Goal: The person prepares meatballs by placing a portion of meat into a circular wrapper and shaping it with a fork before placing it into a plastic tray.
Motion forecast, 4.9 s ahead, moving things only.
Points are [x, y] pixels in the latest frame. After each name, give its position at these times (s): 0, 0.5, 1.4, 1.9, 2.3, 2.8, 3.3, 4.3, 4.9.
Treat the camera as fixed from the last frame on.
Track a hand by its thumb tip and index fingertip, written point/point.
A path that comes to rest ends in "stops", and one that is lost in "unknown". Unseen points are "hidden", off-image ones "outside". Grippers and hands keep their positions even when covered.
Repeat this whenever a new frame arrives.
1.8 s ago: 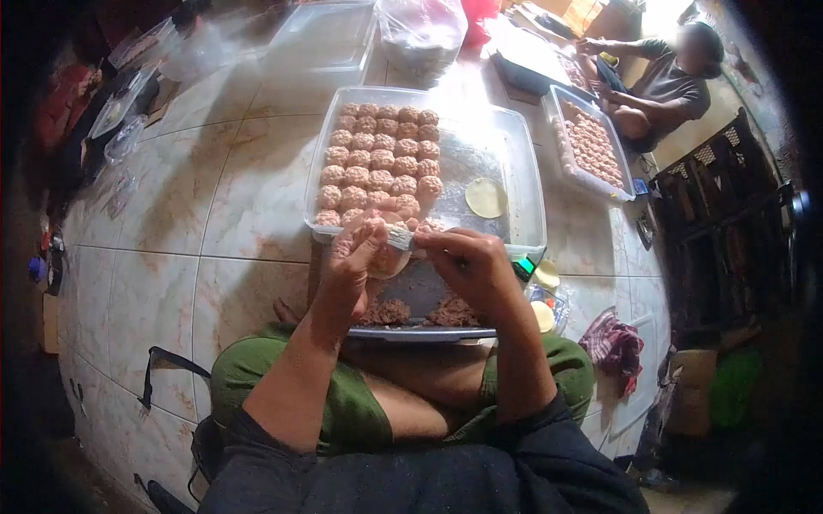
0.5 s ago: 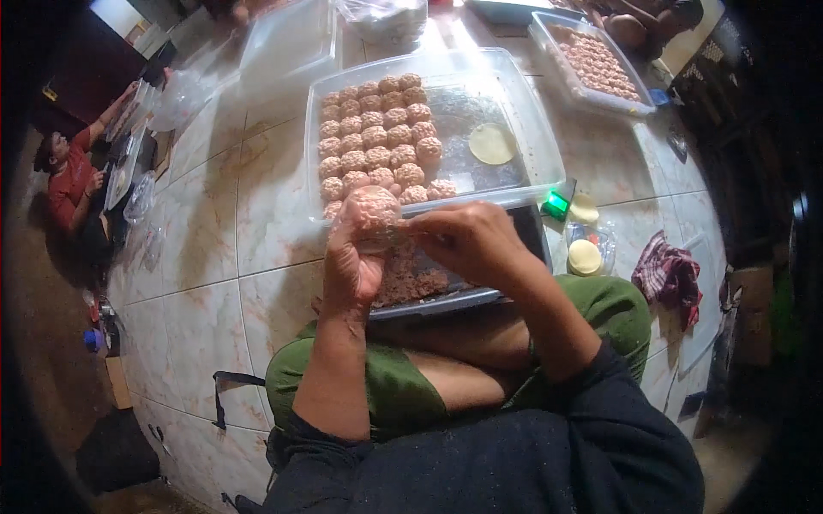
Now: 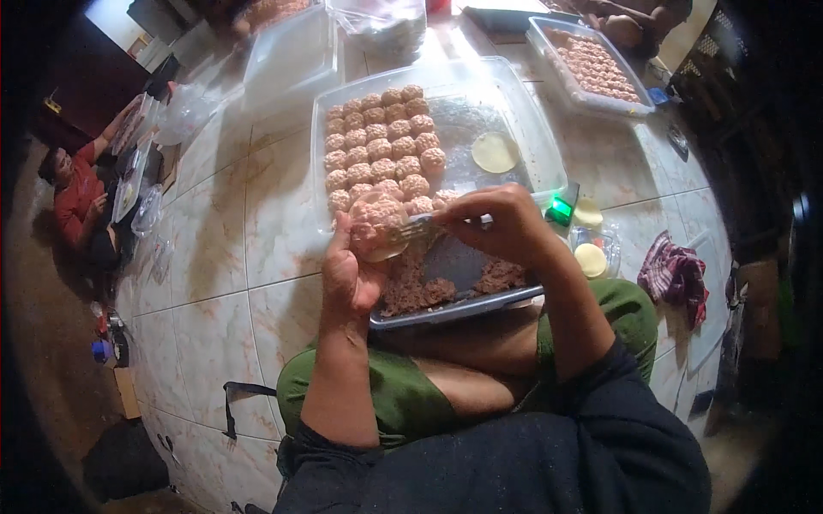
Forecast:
metal fork: [419, 226] [455, 168] [469, 197] [453, 216] [442, 231] [428, 248] [446, 219] [431, 225] [419, 228]
meatball in round wrapper: [378, 227] [384, 232] [402, 244] [402, 245] [389, 241] [397, 231] [377, 248] [356, 247] [380, 240]
left hand: [337, 208]/[381, 192] [317, 212]/[377, 191] [444, 268]/[405, 178] [423, 260]/[383, 179] [430, 254]/[360, 186] [436, 249]/[341, 201] [430, 250]/[314, 187] [404, 249]/[303, 195] [417, 242]/[361, 182]
right hand: [453, 224]/[441, 212] [460, 192]/[451, 179] [453, 223]/[441, 230] [434, 242]/[422, 231] [434, 251]/[427, 256] [426, 250]/[409, 244] [442, 238]/[430, 239] [423, 245]/[418, 247] [438, 232]/[432, 221]

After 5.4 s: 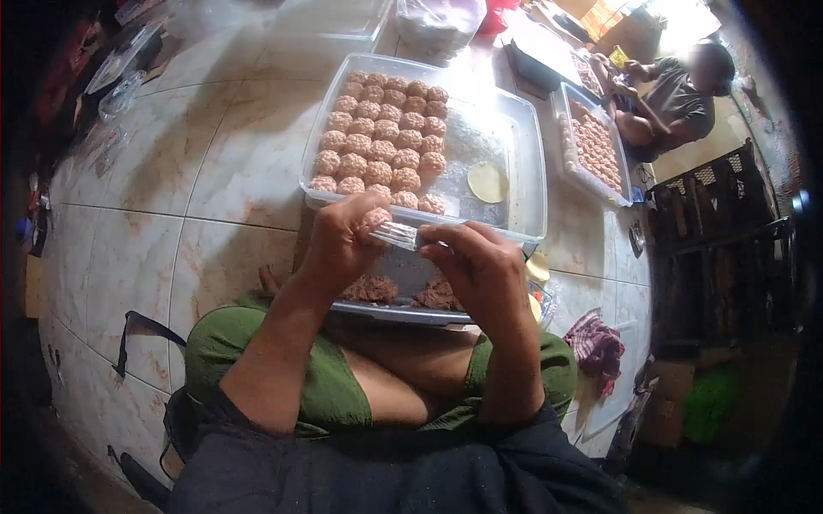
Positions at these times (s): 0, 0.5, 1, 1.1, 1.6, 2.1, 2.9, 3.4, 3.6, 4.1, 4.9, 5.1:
metal fork: [409, 238] [460, 203] [447, 216] [444, 218] [432, 230] [395, 231] [384, 226] [405, 218] [388, 223] [404, 238] [424, 260] [424, 229]
meatball in round wrapper: [374, 226] [375, 222] [360, 208] [352, 216] [366, 222] [369, 226] [364, 222] [365, 216] [360, 217] [344, 200] [343, 202] [363, 216]
left hand: [399, 225]/[384, 220] [405, 237]/[394, 206] [395, 214]/[368, 140] [391, 220]/[378, 185] [407, 236]/[400, 211] [408, 246]/[393, 229] [391, 213]/[360, 156] [390, 224]/[379, 207] [396, 221]/[378, 193] [381, 204]/[358, 149] [383, 210]/[356, 148] [388, 222]/[383, 211]
right hand: [431, 251]/[432, 236] [470, 219]/[482, 199] [388, 279]/[380, 272] [391, 288]/[389, 285] [463, 248]/[457, 224] [417, 247]/[415, 239] [409, 243]/[403, 227] [422, 236]/[420, 220] [426, 235]/[421, 219] [407, 259]/[401, 253] [448, 270]/[430, 251] [449, 249]/[439, 221]

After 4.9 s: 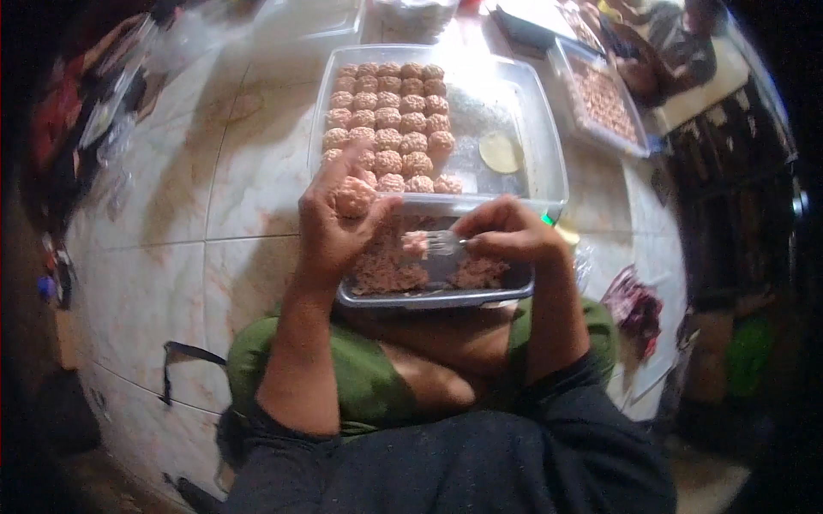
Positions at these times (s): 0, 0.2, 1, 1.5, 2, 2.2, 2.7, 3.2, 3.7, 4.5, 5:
metal fork: [447, 242] [440, 212] [440, 183] [388, 216] [400, 207] [429, 180] [392, 209] [441, 181] [394, 214] [413, 199] [470, 214]
meatball in round wrapper: [354, 198] [378, 208] [373, 190] [367, 203] [367, 206] [376, 193] [371, 205] [375, 194] [379, 205] [372, 205] [382, 196]
left hand: [395, 199]/[356, 141] [403, 210]/[396, 200] [402, 210]/[373, 161] [396, 216]/[392, 194] [399, 211]/[378, 188] [419, 208]/[322, 137] [405, 211]/[396, 199] [418, 212]/[340, 134] [408, 223]/[398, 203] [406, 207]/[369, 148] [418, 209]/[391, 161]
right hand: [473, 248]/[452, 232] [470, 227]/[454, 200] [457, 201]/[449, 185] [421, 226]/[415, 208] [438, 214]/[428, 202] [453, 199]/[444, 185] [429, 223]/[421, 207] [456, 202]/[451, 189] [434, 222]/[425, 206] [436, 214]/[426, 198] [503, 229]/[493, 209]

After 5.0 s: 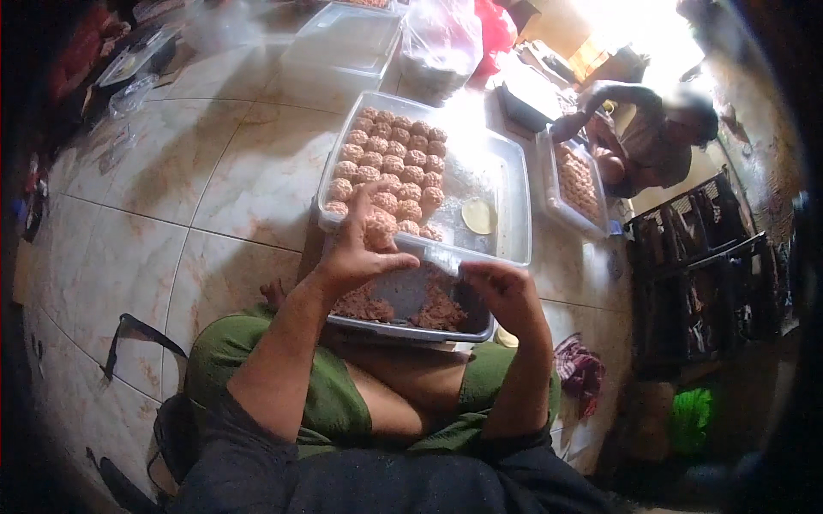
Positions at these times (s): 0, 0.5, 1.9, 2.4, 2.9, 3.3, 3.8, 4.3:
meatball in round wrapper: [379, 230] [410, 251] [433, 215] stops
left hand: [406, 248]/[394, 203] [433, 299]/[407, 197] [380, 210]/[353, 167] [383, 230]/[371, 188] [384, 236]/[380, 198] [390, 244]/[390, 207] [358, 208]/[353, 204] [357, 202]/[355, 192]
right hand: [472, 279]/[466, 261] [410, 272]/[421, 210] [520, 262]/[526, 257] unknown

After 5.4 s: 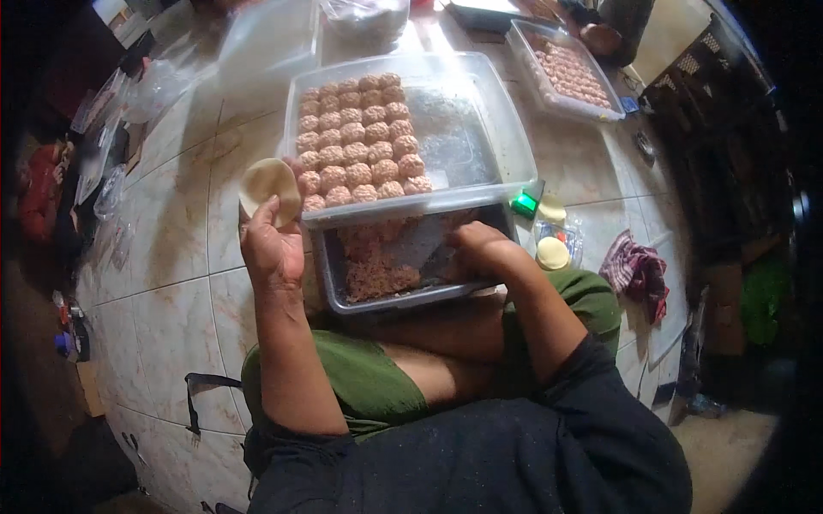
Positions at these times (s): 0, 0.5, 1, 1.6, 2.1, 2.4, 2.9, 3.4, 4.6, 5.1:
metal fork: hidden hidden hidden hidden [438, 225] [441, 225] [403, 210] [389, 213] [460, 227] [440, 222]
round pale yellow wrapper: [270, 191] [262, 194] [264, 193] [285, 198] [355, 207] [335, 204] [384, 219] [362, 212] [294, 205] [297, 198]
left hand: [275, 195]/[269, 169] [258, 187]/[255, 167] [259, 186]/[259, 169] [265, 186]/[279, 168] [328, 189]/[354, 174] [302, 186]/[330, 168] [340, 196]/[388, 179] [313, 196]/[358, 171] [230, 202]/[283, 168] [234, 197]/[286, 168]
right hand: [460, 266]/[459, 254] [443, 241]/[447, 236] [433, 252]/[439, 253] [410, 273]/[417, 269] [443, 230]/[437, 225] [451, 226]/[446, 218] [417, 217]/[418, 204] [420, 219]/[416, 211] [464, 233]/[463, 228] [426, 247]/[418, 244]

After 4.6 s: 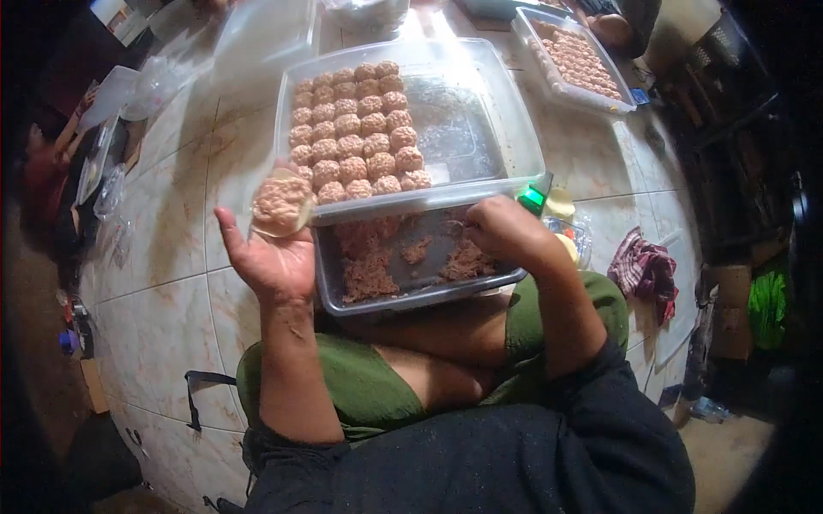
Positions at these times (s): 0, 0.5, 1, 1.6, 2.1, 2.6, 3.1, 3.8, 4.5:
metal fork: [460, 225] [438, 220] [405, 214] [406, 202] [395, 206] [415, 230] [414, 200] [474, 147] [443, 181]
round pale yellow wrapper: [282, 206] [285, 198] [323, 201] [347, 209] [372, 232] [356, 223] [349, 213] [365, 223] [365, 228]
left hand: [214, 206]/[270, 167] [218, 200]/[273, 166] [246, 195]/[312, 163] [306, 195]/[359, 171] [330, 191]/[390, 183] [331, 195]/[381, 181] [310, 198]/[365, 173] [270, 198]/[376, 173] [401, 244]/[367, 156]
right hand: [464, 231]/[464, 226] [426, 244]/[418, 240] [439, 230]/[413, 213] [443, 212]/[422, 196] [438, 218]/[418, 206] [447, 222]/[437, 211] [441, 207]/[429, 193] [447, 197]/[436, 183] [431, 198]/[403, 210]

